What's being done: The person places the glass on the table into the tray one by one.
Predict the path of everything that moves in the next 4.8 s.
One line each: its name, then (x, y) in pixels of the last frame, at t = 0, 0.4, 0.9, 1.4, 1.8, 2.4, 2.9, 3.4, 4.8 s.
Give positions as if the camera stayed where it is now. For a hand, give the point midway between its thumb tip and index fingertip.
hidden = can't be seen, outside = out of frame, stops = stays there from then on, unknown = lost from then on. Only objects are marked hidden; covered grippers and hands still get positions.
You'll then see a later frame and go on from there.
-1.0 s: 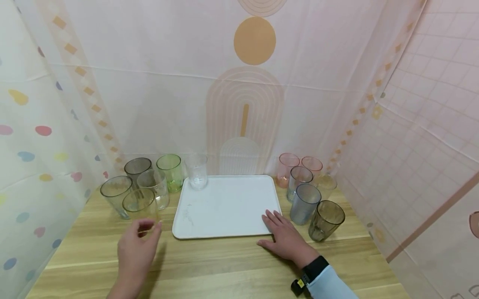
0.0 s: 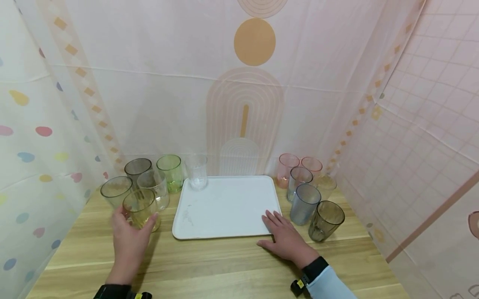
yellow glass: (142, 210) (142, 210) (149, 210) (176, 203) (188, 193) (193, 187) stops
left hand: (131, 207) (133, 207) (141, 209) (165, 201) (177, 192) (181, 184) (181, 184) (170, 199) (111, 194)

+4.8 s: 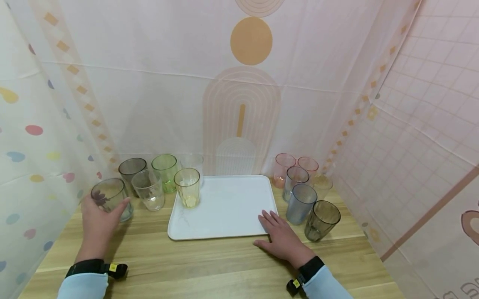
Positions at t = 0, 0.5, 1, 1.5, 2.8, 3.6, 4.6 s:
light blue faceted glass: (114, 200) (123, 206) (156, 209) (179, 204) (184, 209) stops
left hand: (105, 194) (116, 202) (147, 203) (169, 200) (170, 214) (171, 219) (171, 220)

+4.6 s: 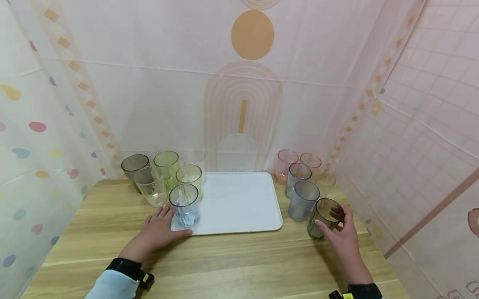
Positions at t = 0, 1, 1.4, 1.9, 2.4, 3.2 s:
dark smoky glass: (326, 218) (240, 194) (224, 176) (221, 166) stops
right hand: (315, 211) (231, 186) (214, 168) (212, 158) (210, 161) (217, 170)

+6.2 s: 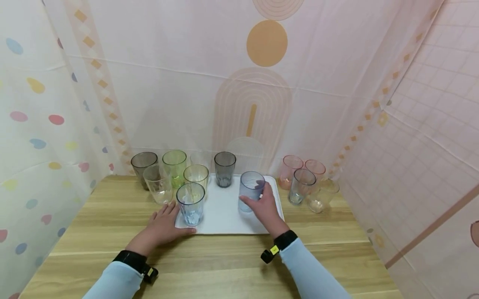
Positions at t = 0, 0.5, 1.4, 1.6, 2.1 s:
frosted blue glass: (251, 192) (231, 187) (221, 187) stops
right hand: (239, 186) (220, 182) (211, 183) stops

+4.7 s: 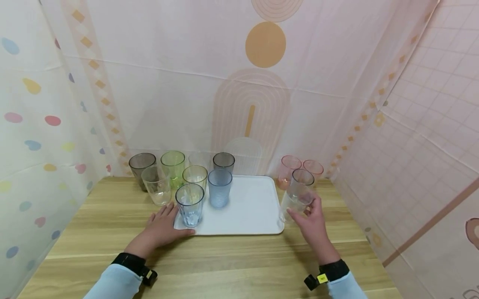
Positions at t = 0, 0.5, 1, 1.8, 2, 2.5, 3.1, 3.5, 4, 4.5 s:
clear glass: (295, 205) (255, 201) (231, 202) (218, 207) stops
right hand: (285, 199) (246, 197) (221, 198) (209, 201) (209, 202) (209, 204) (235, 203) (282, 193) (289, 185) (287, 184)

